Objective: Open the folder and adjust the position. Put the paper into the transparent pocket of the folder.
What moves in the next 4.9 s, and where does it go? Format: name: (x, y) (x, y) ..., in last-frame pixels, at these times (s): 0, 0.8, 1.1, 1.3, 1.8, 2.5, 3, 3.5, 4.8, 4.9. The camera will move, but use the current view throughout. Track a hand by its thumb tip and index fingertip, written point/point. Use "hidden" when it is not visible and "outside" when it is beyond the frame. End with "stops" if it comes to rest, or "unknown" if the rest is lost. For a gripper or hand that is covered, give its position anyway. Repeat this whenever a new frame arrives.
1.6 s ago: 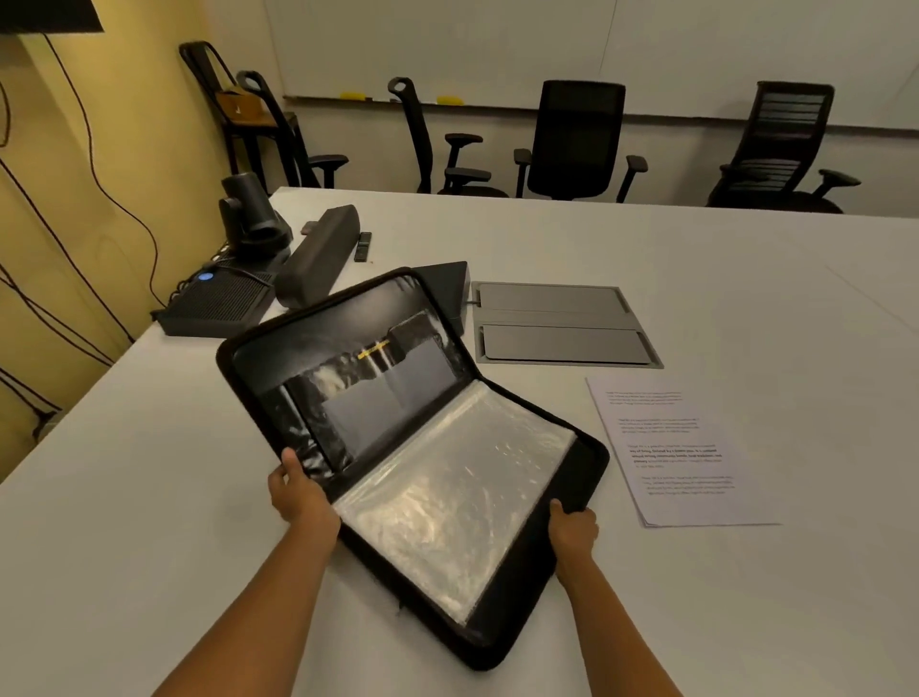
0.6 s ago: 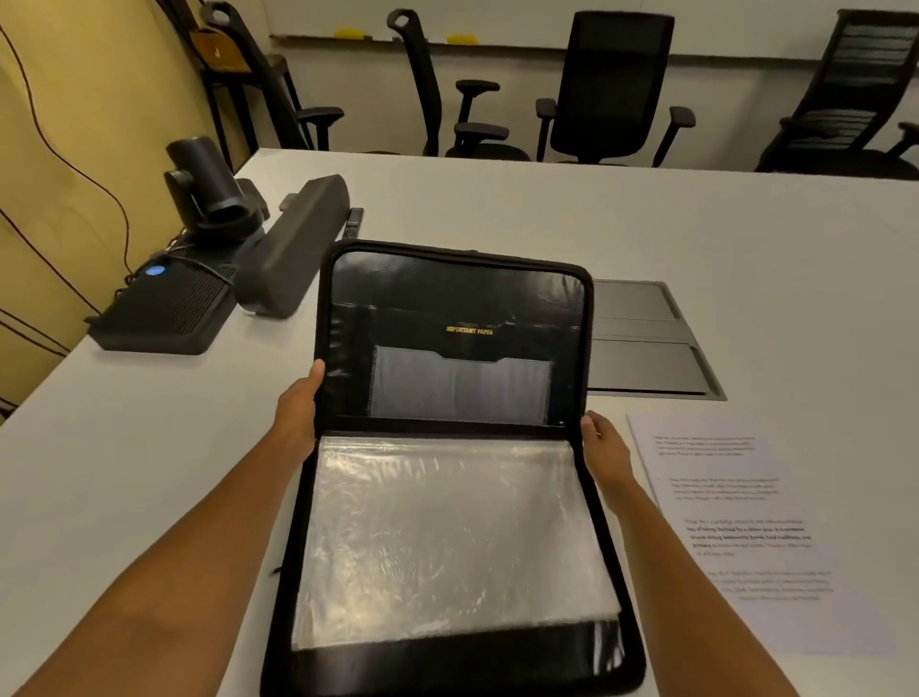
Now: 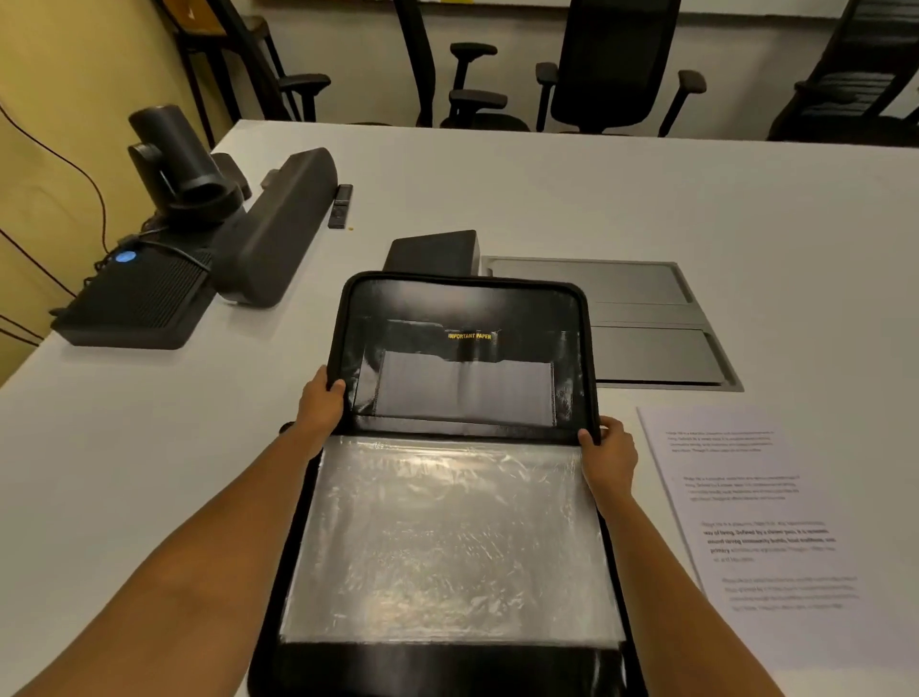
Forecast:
black zippered folder: (457, 467) (455, 477) (455, 486) (458, 494) (460, 500) (468, 489) stops
printed white paper: (761, 529) (761, 529) (761, 529) (761, 529) (761, 529) (761, 529) (761, 529) (769, 533) (826, 543) (842, 555)
left hand: (338, 381)/(331, 367) (376, 560)/(354, 494) (376, 679)/(355, 559) outside/(367, 590) outside/(422, 649) (576, 616)/(550, 568) (705, 532)/(667, 497) (704, 533)/(684, 518) (788, 508)/(779, 487) (802, 515)/(798, 497)
right hand: (583, 430)/(597, 420) (579, 520)/(604, 478) (593, 587)/(619, 535) (606, 625)/(628, 568) outside/(635, 642) (779, 636)/(765, 594) (873, 547)/(886, 525) (832, 527)/(842, 518) outside outside

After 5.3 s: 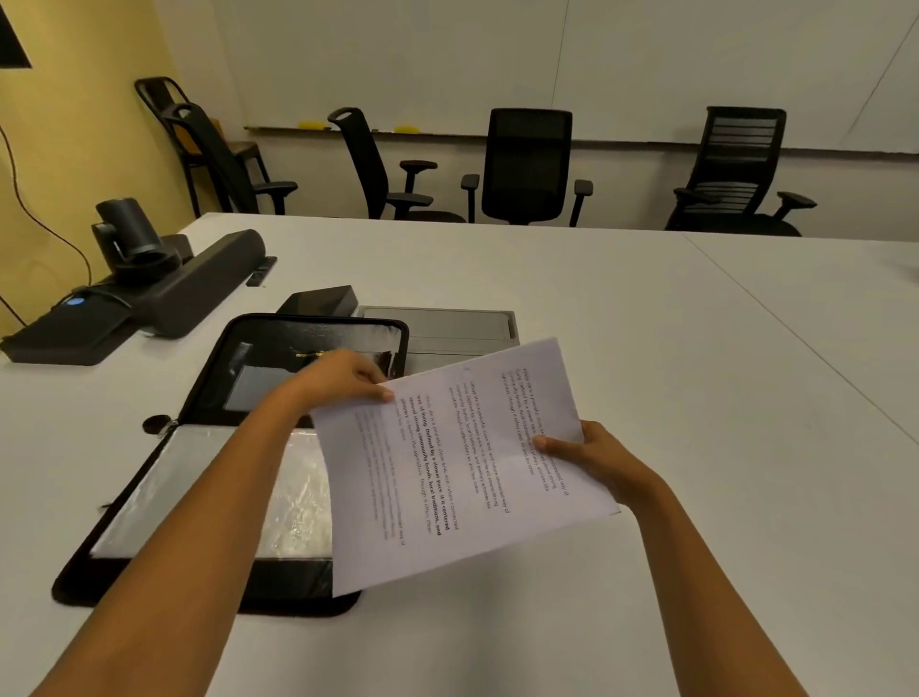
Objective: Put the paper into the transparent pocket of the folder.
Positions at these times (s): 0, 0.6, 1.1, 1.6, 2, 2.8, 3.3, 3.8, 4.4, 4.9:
printed white paper: (457, 463) (441, 445) (483, 388) (476, 397) (470, 405) (481, 414) (484, 419) (487, 420) (495, 424) (463, 456)
left hand: (394, 392)/(390, 395) (350, 411)/(358, 420) (359, 483)/(348, 472) (361, 526)/(341, 500) (342, 533)/(344, 527) (350, 505)/(324, 516) (365, 507)/(340, 504) (329, 516)/(330, 515) (325, 509)/(327, 490) (335, 515)/(325, 476)
right hand: (537, 441)/(529, 435) (504, 449)/(501, 436) (523, 424)/(534, 410) (513, 431)/(526, 418) (509, 438)/(521, 424) (521, 449)/(536, 431) (523, 451)/(539, 433) (527, 452)/(542, 436) (530, 458)/(546, 443) (507, 478)/(518, 464)

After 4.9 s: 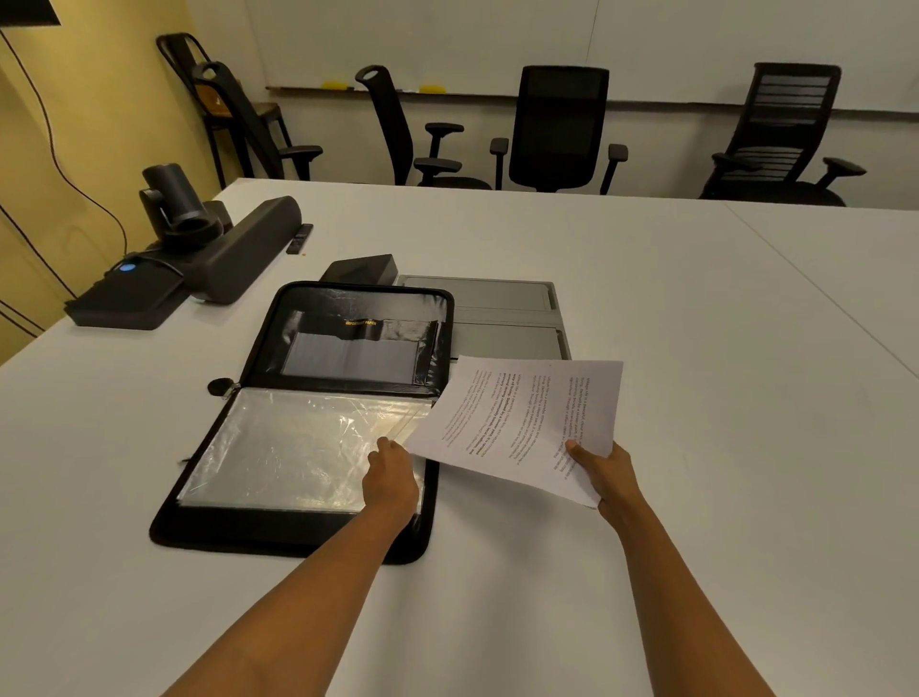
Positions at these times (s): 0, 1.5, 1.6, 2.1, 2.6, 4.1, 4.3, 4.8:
printed white paper: (521, 423) (496, 461) (498, 459) (504, 456) (499, 453) (430, 465) stops
left hand: (402, 474)/(390, 437) (414, 440)/(414, 415) (414, 432)/(414, 405) (424, 433)/(414, 388) (432, 427)/(423, 393) (405, 510)/(407, 460) (415, 483)/(406, 448) (415, 445)/(408, 412)
right hand: (567, 444)/(575, 431) (542, 490)/(544, 467) (544, 488)/(545, 465) (552, 481)/(550, 461) (551, 476)/(548, 457) (511, 484)/(525, 449) (533, 486)/(533, 463) (531, 466)/(530, 446)

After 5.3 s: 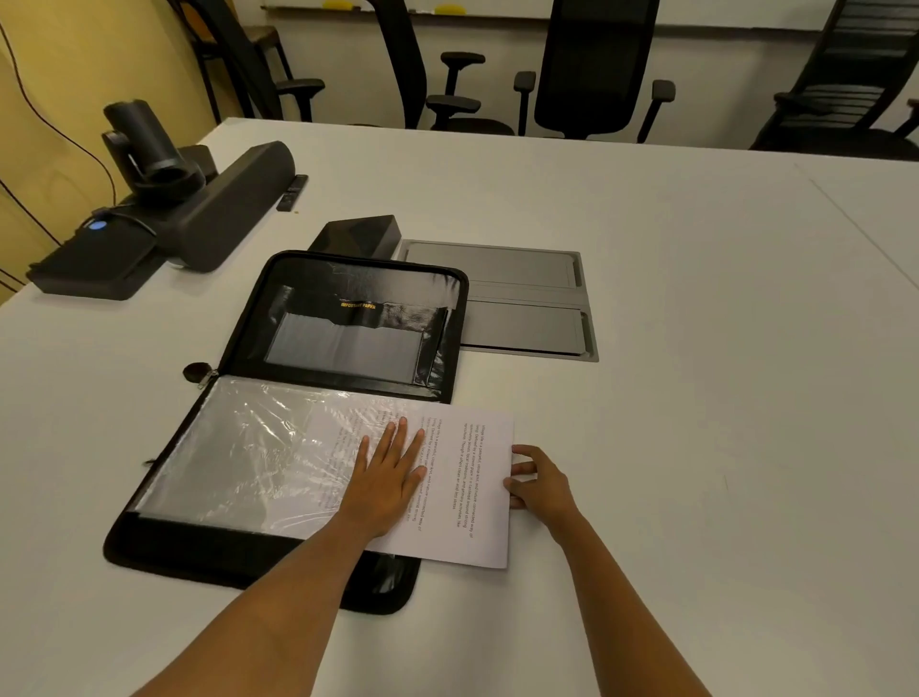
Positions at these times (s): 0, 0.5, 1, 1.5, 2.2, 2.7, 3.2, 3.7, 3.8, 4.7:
printed white paper: (402, 476) (386, 475) (371, 482) (360, 476) (355, 474) (337, 470) (325, 467) (307, 465) (301, 465) (275, 458)
left hand: (423, 470)/(411, 422) (385, 499)/(373, 448) (372, 530)/(365, 481) (374, 512)/(371, 473) (409, 462)/(401, 416) (409, 466)/(400, 422) (349, 462)/(346, 421) (323, 482)/(318, 439) (323, 483)/(319, 440) (294, 484)/(295, 441)
right hand: (505, 479)/(511, 451) (495, 502)/(505, 474) (472, 531)/(489, 489) (459, 517)/(482, 484) (472, 462)/(482, 439) (449, 452)/(456, 431) (437, 473)/(454, 450) (409, 484)/(417, 455) (403, 482)/(413, 454) (385, 491)/(391, 513)

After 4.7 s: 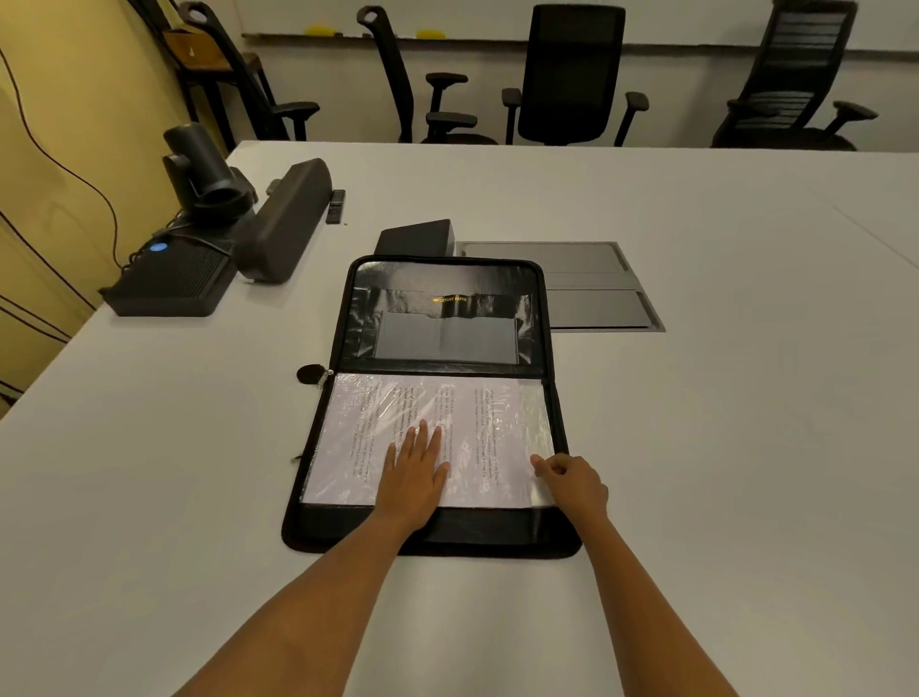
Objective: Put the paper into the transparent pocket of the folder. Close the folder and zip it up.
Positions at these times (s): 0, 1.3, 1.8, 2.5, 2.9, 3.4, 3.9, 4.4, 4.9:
black zippered folder: (437, 397) (446, 398) (456, 405) (470, 454) (456, 452) (446, 435) (449, 427) (490, 422) (544, 415)
printed white paper: (421, 440) (436, 434) (473, 435) (547, 454) (535, 452) (521, 433) stops
left hand: (446, 460)/(434, 423) (326, 481)/(309, 493) (399, 512)/(370, 514) (404, 482)/(385, 456) (384, 444)/(363, 420) (338, 418)/(308, 398) (293, 388)/(264, 389) (397, 321)/(372, 302) (524, 432)/(510, 439)
right hand: (534, 455)/(538, 475) (568, 486)/(578, 475) (518, 523)/(538, 502) (654, 439)/(651, 424) (618, 438)/(637, 420) (603, 423)/(620, 403) (602, 426)/(619, 403) (618, 458)/(626, 435) (660, 415)/(623, 412)

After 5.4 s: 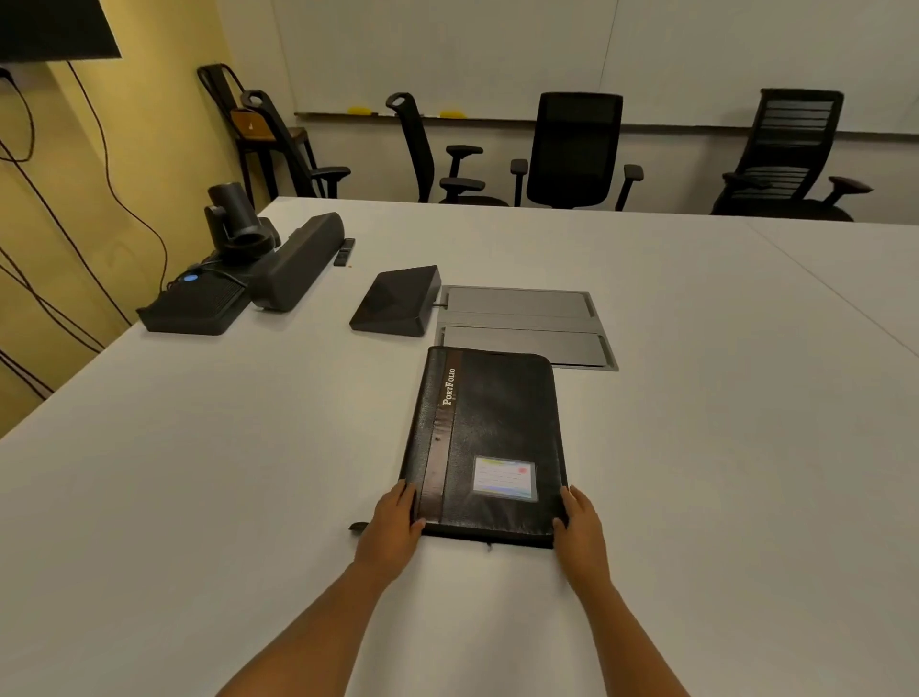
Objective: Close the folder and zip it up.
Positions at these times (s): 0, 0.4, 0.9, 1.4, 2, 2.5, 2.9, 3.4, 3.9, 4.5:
left hand: (422, 512)/(411, 475) (397, 527)/(390, 509) (385, 535)/(382, 531) (383, 539)/(383, 533) (383, 538)/(383, 538) (442, 530)/(436, 484) (432, 530)/(433, 486) (495, 540)/(493, 487) (497, 537)/(500, 495) (531, 486)/(520, 463)
right hand: (559, 521)/(565, 488) (526, 520)/(555, 489) (420, 541)/(427, 508) (392, 535)/(401, 527) (467, 540)/(467, 549) (468, 540)/(470, 546) (550, 545)/(545, 557) (553, 546)/(557, 559) (587, 537)/(590, 551) (571, 527)/(585, 536)

